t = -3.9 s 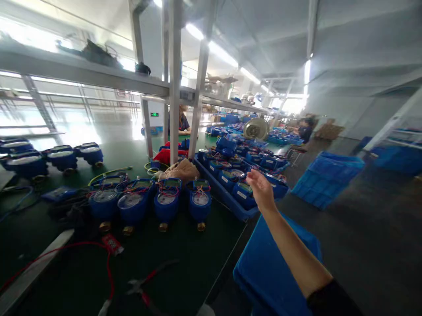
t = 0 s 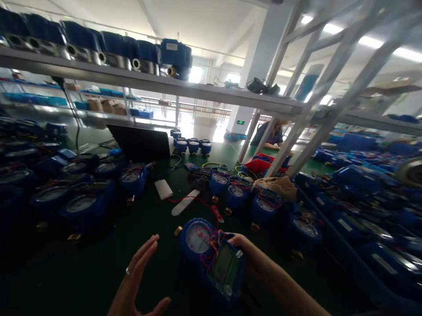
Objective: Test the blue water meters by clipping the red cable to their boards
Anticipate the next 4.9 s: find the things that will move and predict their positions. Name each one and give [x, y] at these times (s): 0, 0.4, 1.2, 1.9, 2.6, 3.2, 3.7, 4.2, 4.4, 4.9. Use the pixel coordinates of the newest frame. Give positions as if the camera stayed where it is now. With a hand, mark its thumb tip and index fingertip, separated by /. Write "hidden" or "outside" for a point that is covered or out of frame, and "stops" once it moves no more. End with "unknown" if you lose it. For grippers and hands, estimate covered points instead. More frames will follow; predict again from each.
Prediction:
blue water meter with LCD board: hidden [167, 270] [176, 272] [175, 277] [175, 272] [172, 273] [172, 274] [172, 278] [170, 274] [174, 276]
left hand: [162, 284]/[157, 246] [147, 308]/[158, 240] [171, 301]/[156, 262] [163, 259]/[167, 249] [166, 251]/[172, 251] [170, 245]/[176, 248] [149, 269]/[150, 276] [147, 269]/[151, 284] [146, 274]/[151, 288] [149, 291]/[160, 291]

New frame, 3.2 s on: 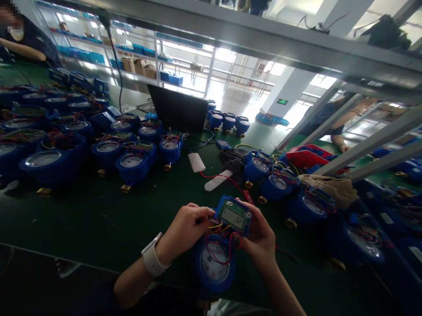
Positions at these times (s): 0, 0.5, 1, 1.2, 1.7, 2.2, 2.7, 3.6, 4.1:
red-handled cutting pliers: [284, 252] [284, 252] [284, 252] [284, 252] [285, 253] [233, 268] [233, 278] [286, 240] hidden
red test cable with clip: [231, 181] [231, 181] [231, 181] [231, 181] [231, 181] [231, 181] [231, 181] [240, 184] [246, 178]
left hand: [214, 219]/[219, 223] [197, 236]/[196, 241] [197, 236]/[196, 247] [194, 239]/[196, 250] [197, 254]/[206, 256] [192, 250]/[199, 247] [191, 250]/[199, 252] [222, 234]/[216, 206] [220, 231]/[218, 206]
right hand: [232, 233]/[243, 204] [231, 235]/[234, 206] [237, 240]/[236, 206] [260, 255]/[265, 219] [282, 259]/[275, 250] [240, 277]/[232, 258] [244, 288]/[232, 273] [242, 225]/[247, 229] [256, 220]/[254, 220]

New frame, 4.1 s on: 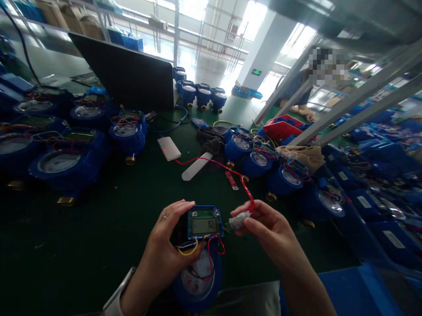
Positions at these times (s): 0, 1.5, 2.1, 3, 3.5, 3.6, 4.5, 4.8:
red test cable with clip: [226, 167] [216, 161] [212, 160] stops
left hand: [201, 234]/[196, 205] [199, 233]/[197, 207] [198, 234]/[197, 206] [199, 241]/[194, 206] stops
right hand: [241, 216]/[238, 211] [226, 229]/[227, 221] [225, 229]/[223, 226] [228, 232]/[233, 225] [229, 228]/[233, 221] [229, 227]/[233, 220] [226, 225]/[230, 221] [227, 226]/[228, 220]

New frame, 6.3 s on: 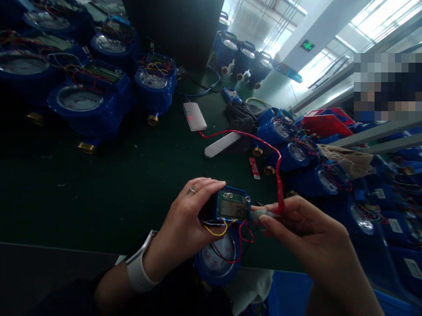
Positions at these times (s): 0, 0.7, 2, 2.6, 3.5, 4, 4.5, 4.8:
blue water meter with LCD board: [220, 233] [220, 232] [220, 232] [221, 231] [272, 271] [272, 271] [257, 254] [247, 250]
metal tweezers: hidden hidden hidden hidden [239, 193] [295, 172] [266, 170] [267, 170]
left hand: [220, 220]/[227, 186] [220, 220]/[228, 185] [218, 221]/[226, 185] [219, 219]/[227, 185] [239, 228]/[233, 179] [317, 211]/[324, 206] [266, 196]/[269, 196] [265, 198]/[271, 196]
right hand: [258, 219]/[265, 217] [264, 216]/[268, 211] [260, 218]/[265, 211] [258, 219]/[265, 212] [253, 209]/[249, 208] [295, 215]/[307, 211] [243, 228]/[274, 200] [243, 224]/[274, 195]

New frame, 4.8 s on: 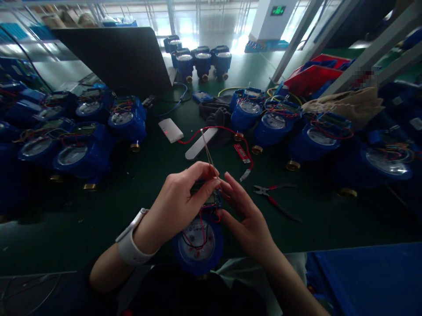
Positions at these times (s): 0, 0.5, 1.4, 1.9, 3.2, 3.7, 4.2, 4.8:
red-handled cutting pliers: [274, 196] [274, 196] [274, 196] hidden [413, 104] [277, 158] [350, 136] [261, 169]
metal tweezers: [209, 155] [209, 155] [215, 156] [225, 162] [237, 172] [235, 175] [226, 163] [221, 162]
left hand: [217, 180]/[220, 177] [217, 181]/[220, 178] [218, 183]/[222, 179] [222, 187]/[227, 184] [221, 191]/[227, 189] [221, 192]/[226, 190] [218, 189]/[223, 186] [218, 187]/[220, 184]
right hand: [216, 211]/[226, 174] [217, 209]/[225, 173] [218, 210]/[227, 174] [246, 208]/[256, 167] [359, 131]/[343, 126] [301, 159]/[299, 157] [311, 162]/[316, 164] [256, 181]/[267, 167]

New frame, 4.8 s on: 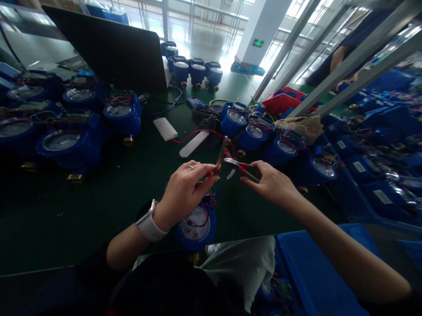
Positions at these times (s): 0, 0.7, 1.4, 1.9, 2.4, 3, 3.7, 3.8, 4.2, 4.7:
red-handled cutting pliers: [245, 169] [231, 173] stops
metal tweezers: [221, 156] [255, 177] [253, 173] [243, 174] [242, 178] [232, 158] [243, 169] [244, 170] [249, 178] [242, 175]
left hand: [217, 176]/[219, 174] [201, 196]/[190, 168] [203, 195]/[185, 164] [199, 197]/[186, 165] [195, 196]/[187, 167] stops
right hand: [242, 177]/[249, 167] [237, 183]/[236, 180] [232, 182]/[235, 177] [225, 182]/[227, 176] [223, 184]/[227, 181] [221, 168]/[223, 166] [225, 178]/[230, 173] [224, 180]/[228, 176] [226, 185]/[230, 179] [232, 177]/[234, 172]

